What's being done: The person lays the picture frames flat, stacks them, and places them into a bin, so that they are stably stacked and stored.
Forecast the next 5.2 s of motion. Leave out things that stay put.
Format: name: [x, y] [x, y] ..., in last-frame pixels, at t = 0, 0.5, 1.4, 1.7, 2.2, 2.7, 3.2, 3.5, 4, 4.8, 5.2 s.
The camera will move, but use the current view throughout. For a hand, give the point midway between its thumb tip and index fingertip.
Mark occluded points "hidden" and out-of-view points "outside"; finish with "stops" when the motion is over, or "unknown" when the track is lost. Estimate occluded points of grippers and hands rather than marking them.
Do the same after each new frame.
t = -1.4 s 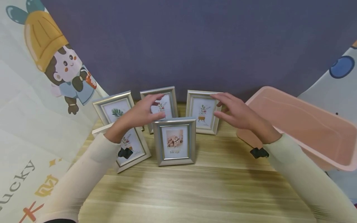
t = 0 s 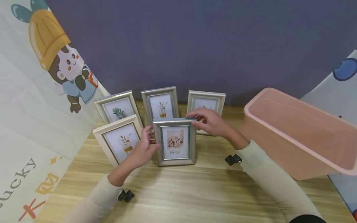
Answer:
grey picture frame with pink flower photo: [175, 142] [176, 142] [176, 141] [177, 140] [179, 137] [182, 141] [183, 147] [186, 150] [188, 155] [193, 146] [193, 145]
left hand: [157, 136] [157, 142] [158, 143] [158, 141] [160, 137] [164, 133] [168, 132] [174, 132] [178, 135] [169, 132] [168, 133]
right hand: [191, 120] [191, 122] [191, 120] [193, 118] [199, 115] [205, 121] [207, 132] [209, 132] [210, 138] [219, 134] [220, 135]

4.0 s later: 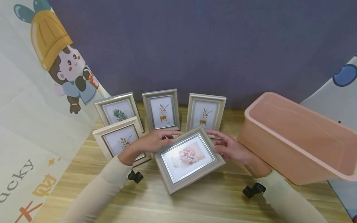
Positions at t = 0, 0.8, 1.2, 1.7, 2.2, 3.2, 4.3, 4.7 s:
grey picture frame with pink flower photo: [189, 158] [193, 149] [193, 148] [194, 148] [195, 148] [195, 151] [196, 162] [195, 166]
left hand: [179, 138] [170, 134] [169, 135] [170, 134] [168, 135] [170, 136] [175, 145] [177, 149]
right hand: [211, 141] [219, 137] [221, 137] [222, 138] [223, 139] [223, 143] [222, 161] [222, 166]

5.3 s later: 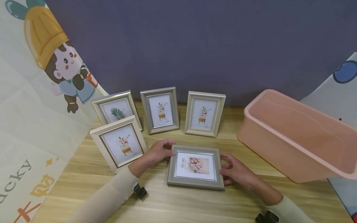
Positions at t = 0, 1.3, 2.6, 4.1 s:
left hand: [176, 150] [177, 150] [156, 126] [98, 146]
right hand: [222, 165] [221, 166] [208, 134] [144, 118]

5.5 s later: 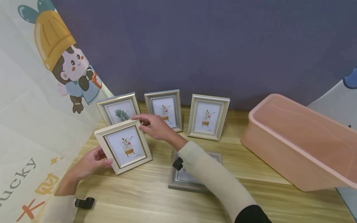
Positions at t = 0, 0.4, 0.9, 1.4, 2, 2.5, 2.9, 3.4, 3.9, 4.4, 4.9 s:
cream picture frame with potted plant print: [124, 146] [124, 144] [128, 139] [141, 140] [158, 143] [170, 150] [175, 157] [182, 159] [189, 152] [193, 150] [196, 149]
left hand: [112, 155] [110, 152] [110, 144] [122, 134] [145, 129] [162, 131] [172, 136] [177, 138] [170, 133] stops
right hand: [135, 123] [136, 122] [144, 117] [162, 122] [184, 129] [197, 135] [201, 143] [208, 147] [217, 145] [222, 145] [226, 146]

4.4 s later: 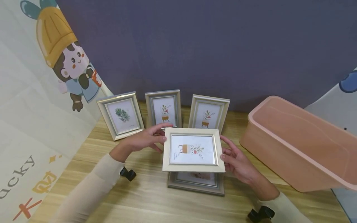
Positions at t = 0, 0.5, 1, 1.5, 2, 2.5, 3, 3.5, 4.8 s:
cream picture frame with potted plant print: [193, 150] [196, 149] [196, 149] [196, 149] [197, 150] [196, 153] [198, 157] [198, 163] [197, 167]
left hand: [171, 133] [172, 133] [173, 132] [173, 130] [173, 132] [173, 137] [176, 141] [178, 147] [177, 151]
right hand: [222, 146] [226, 147] [226, 147] [226, 147] [227, 148] [225, 151] [225, 155] [225, 162] [223, 167]

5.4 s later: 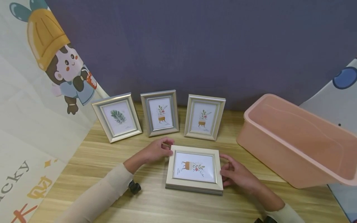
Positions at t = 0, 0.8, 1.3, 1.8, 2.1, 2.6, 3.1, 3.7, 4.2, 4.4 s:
left hand: [175, 148] [181, 127] [185, 116] [189, 117] [188, 118] [189, 118] [189, 118] [189, 114] [187, 109] [185, 108]
right hand: [221, 164] [231, 127] [227, 101] [221, 99] [222, 99] [223, 100] [223, 100] [225, 96] [226, 96] [226, 99]

